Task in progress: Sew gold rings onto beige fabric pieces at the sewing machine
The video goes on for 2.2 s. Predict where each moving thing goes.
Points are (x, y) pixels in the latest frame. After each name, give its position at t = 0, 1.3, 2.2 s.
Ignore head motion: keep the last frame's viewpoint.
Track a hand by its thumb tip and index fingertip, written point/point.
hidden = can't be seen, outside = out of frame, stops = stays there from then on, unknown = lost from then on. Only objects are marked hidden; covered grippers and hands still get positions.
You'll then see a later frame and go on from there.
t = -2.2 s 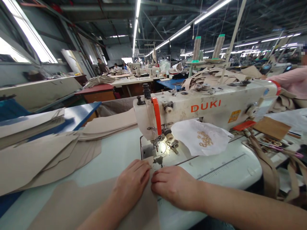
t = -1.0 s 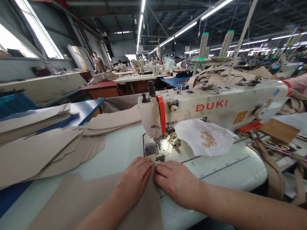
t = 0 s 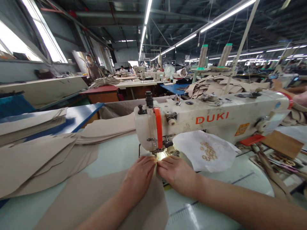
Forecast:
beige fabric panel: (106, 198) (110, 190) (104, 198)

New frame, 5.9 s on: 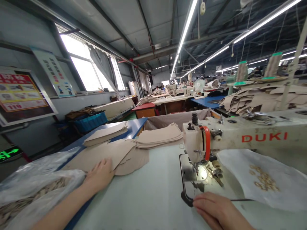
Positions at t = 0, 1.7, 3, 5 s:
beige fabric panel: (103, 157) (145, 225) (168, 197) (153, 187)
left hand: (115, 166)/(113, 158) (17, 206)/(22, 203) unknown
right hand: (200, 210)/(192, 211) (193, 222)/(179, 211) (195, 219)/(185, 207) unknown

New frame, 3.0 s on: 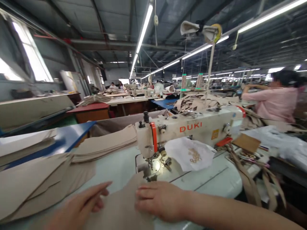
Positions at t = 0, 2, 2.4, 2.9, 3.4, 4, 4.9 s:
beige fabric panel: (118, 211) (98, 210) (87, 226) outside stops
small gold ring: hidden hidden (165, 172) (148, 183) (140, 185) stops

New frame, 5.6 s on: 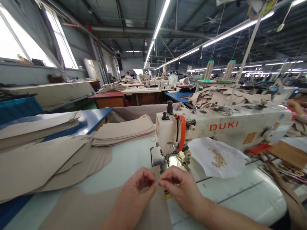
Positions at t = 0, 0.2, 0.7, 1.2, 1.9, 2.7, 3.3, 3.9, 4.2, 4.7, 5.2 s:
beige fabric panel: (103, 210) (103, 210) (103, 210) (98, 222) (97, 228) (101, 223) (100, 221) (103, 221) (102, 221) (99, 223) (124, 195)
left hand: (156, 183)/(153, 183) (156, 183)/(152, 184) (156, 184)/(151, 184) (148, 187)/(152, 170) (156, 182)/(158, 189) (156, 183)/(158, 189) (158, 181)/(160, 186) (159, 180)/(160, 185) (159, 181)/(160, 186) (158, 181)/(160, 183) (170, 165)/(171, 170)
right hand: (161, 184)/(161, 183) (162, 184)/(161, 183) (165, 182)/(164, 187) (162, 182)/(160, 185) (163, 180)/(162, 186) (162, 208)/(164, 205) (163, 210)/(162, 210) (163, 210)/(162, 210) (162, 202)/(160, 198) (161, 197)/(161, 195) (172, 180)/(173, 178)

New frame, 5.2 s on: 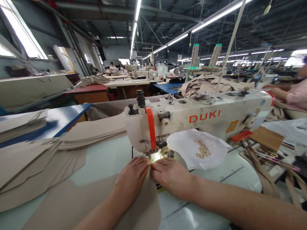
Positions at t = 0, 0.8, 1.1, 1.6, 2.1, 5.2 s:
beige fabric panel: (98, 203) (100, 195) (100, 200) (96, 203) (98, 197) hidden
beige fabric panel: (17, 165) (17, 165) (17, 165) (17, 165) (17, 165) outside
left hand: (149, 165)/(152, 168) (149, 161)/(151, 162) (148, 162)/(151, 162) (146, 169)/(152, 165) (143, 169)/(151, 164) outside
right hand: (154, 179)/(154, 177) (154, 174)/(153, 173) (153, 178)/(153, 177) (153, 186)/(153, 183) (152, 181)/(155, 182) (147, 208)/(137, 211)

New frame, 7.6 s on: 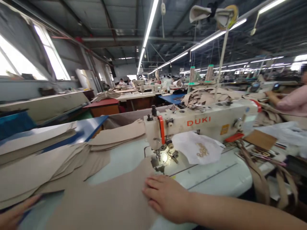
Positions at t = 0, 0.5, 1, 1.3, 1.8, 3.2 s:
beige fabric panel: (108, 201) (126, 180) (124, 181) (122, 183) (102, 205) (106, 200)
small gold ring: hidden hidden hidden (193, 141) (167, 164) (155, 167)
small beige fabric tab: hidden (149, 158) (149, 162) (151, 164) (155, 168) (153, 168)
right hand: (148, 204)/(142, 193) (198, 144)/(196, 146) (190, 141)/(192, 140) (196, 142)/(191, 142) (169, 165)/(166, 165) (157, 168)/(155, 167)

